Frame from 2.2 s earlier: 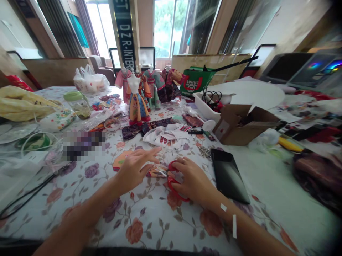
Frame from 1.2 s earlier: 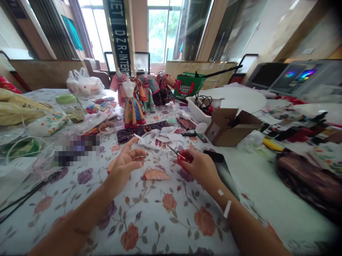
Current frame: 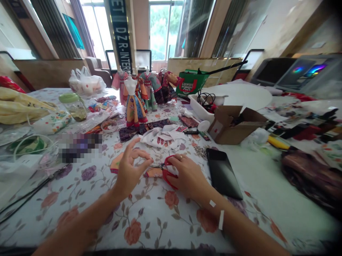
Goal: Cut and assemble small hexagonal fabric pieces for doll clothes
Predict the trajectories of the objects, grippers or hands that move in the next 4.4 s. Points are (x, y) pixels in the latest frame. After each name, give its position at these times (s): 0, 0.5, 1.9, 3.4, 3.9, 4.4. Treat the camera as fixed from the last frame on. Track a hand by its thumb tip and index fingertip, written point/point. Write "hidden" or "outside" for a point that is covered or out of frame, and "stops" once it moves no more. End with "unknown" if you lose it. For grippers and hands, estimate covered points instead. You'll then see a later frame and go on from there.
red-handled scissors: (167, 169) (181, 152) stops
small white tape piece: hidden (136, 133) (140, 140) (139, 140) hidden hidden
left hand: (151, 158)/(139, 137) (148, 154)/(137, 135) (153, 160)/(141, 140) (149, 158)/(140, 140) (157, 170)/(157, 147) (157, 172)/(160, 149)
right hand: (166, 172)/(166, 164) (182, 154)/(183, 151) (162, 172)/(155, 164) unknown

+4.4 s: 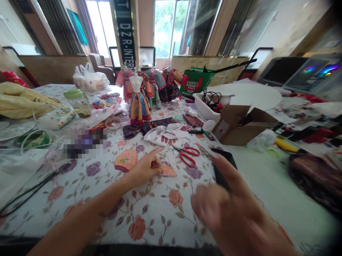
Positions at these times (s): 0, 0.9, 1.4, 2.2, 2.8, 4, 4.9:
orange floral fabric piece with magenta trim: (165, 170) (160, 162) (161, 162) (157, 163) stops
small white tape piece: hidden (155, 146) (158, 150) (155, 153) stops
left hand: (161, 171)/(164, 148) (161, 164)/(156, 148) (161, 166)/(157, 151) (158, 171)/(156, 154) (158, 168)/(157, 154) stops

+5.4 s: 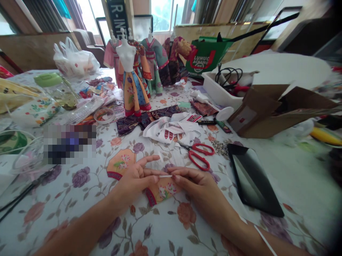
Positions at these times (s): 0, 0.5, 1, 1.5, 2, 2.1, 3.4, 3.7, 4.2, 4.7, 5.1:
left hand: (162, 176)/(159, 157) (161, 176)/(160, 157) (162, 176)/(160, 157) (168, 179)/(160, 156) (168, 178)/(160, 157) (168, 178)/(159, 158) (170, 179)/(160, 156) (170, 181)/(159, 155) (168, 179)/(158, 154) (169, 180)/(159, 153) (167, 177)/(159, 152)
right hand: (173, 174)/(169, 175) (173, 174)/(169, 174) (173, 174)/(169, 175) (173, 176)/(169, 176) (178, 174)/(171, 169) (178, 175)/(170, 171) (173, 176)/(172, 183) (172, 178)/(171, 184) (172, 178)/(173, 185) (171, 179)/(171, 184) (174, 169)/(171, 182)

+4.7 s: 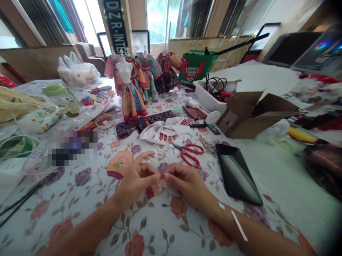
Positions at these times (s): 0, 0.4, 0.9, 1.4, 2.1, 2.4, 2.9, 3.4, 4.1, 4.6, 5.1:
red-handled scissors: (188, 153) (188, 153) (188, 153) (188, 153) (188, 153) (188, 153) (188, 153) (187, 151) (180, 169) stops
orange floral fabric piece with magenta trim: (159, 185) (160, 181) (158, 184) (165, 177) (162, 181) (165, 185) (165, 184) (165, 184) (163, 184) stops
small white tape piece: (155, 152) (155, 150) (155, 148) hidden hidden hidden (160, 156) (154, 158) hidden hidden (156, 162)
left hand: (162, 175)/(154, 152) (160, 172)/(154, 151) (161, 173)/(155, 148) (155, 159)/(154, 149) (156, 169)/(153, 150) (160, 172)/(158, 151) (157, 171)/(159, 157) (152, 159)/(153, 159) (162, 170)/(160, 169) (160, 169)/(160, 160) (157, 166)/(157, 168)
right hand: (164, 173)/(165, 179) (166, 165)/(164, 177) (163, 172)/(165, 178) (168, 163)/(171, 171) (170, 170)/(175, 179) (166, 175)/(166, 180) (176, 158)/(173, 158) (187, 155)/(192, 154) (166, 174)/(169, 176) (164, 176)/(169, 177) (165, 177)/(168, 179)

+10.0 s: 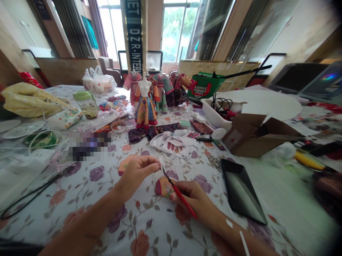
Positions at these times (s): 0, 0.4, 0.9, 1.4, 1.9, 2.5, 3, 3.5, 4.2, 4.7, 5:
red-handled scissors: (178, 193) (178, 193) (179, 193) (179, 192) (180, 192) (180, 192) (179, 192) (178, 192) (179, 192) (180, 188) (179, 181)
small white tape piece: (160, 164) (161, 164) (161, 164) (162, 165) (164, 167) (164, 168) (163, 167) (162, 168) (162, 168) (163, 172) (157, 157)
left hand: (161, 164)/(162, 166) (161, 164)/(162, 167) (161, 163)/(162, 166) (163, 166)/(164, 169) (165, 170)/(166, 172) (164, 170)/(164, 172) (163, 171)/(164, 173) (163, 171)/(163, 173) (163, 173)/(163, 175) (163, 173)/(163, 175) (156, 158)/(157, 157)
right hand: (168, 195)/(171, 199) (167, 197)/(171, 199) (168, 197)/(175, 200) (168, 196)/(172, 198) (168, 195)/(174, 198) (168, 195)/(171, 198) (167, 195)/(171, 199) (167, 195)/(171, 198) (168, 195)/(172, 199) (170, 187)/(179, 197) (176, 184)/(187, 190)

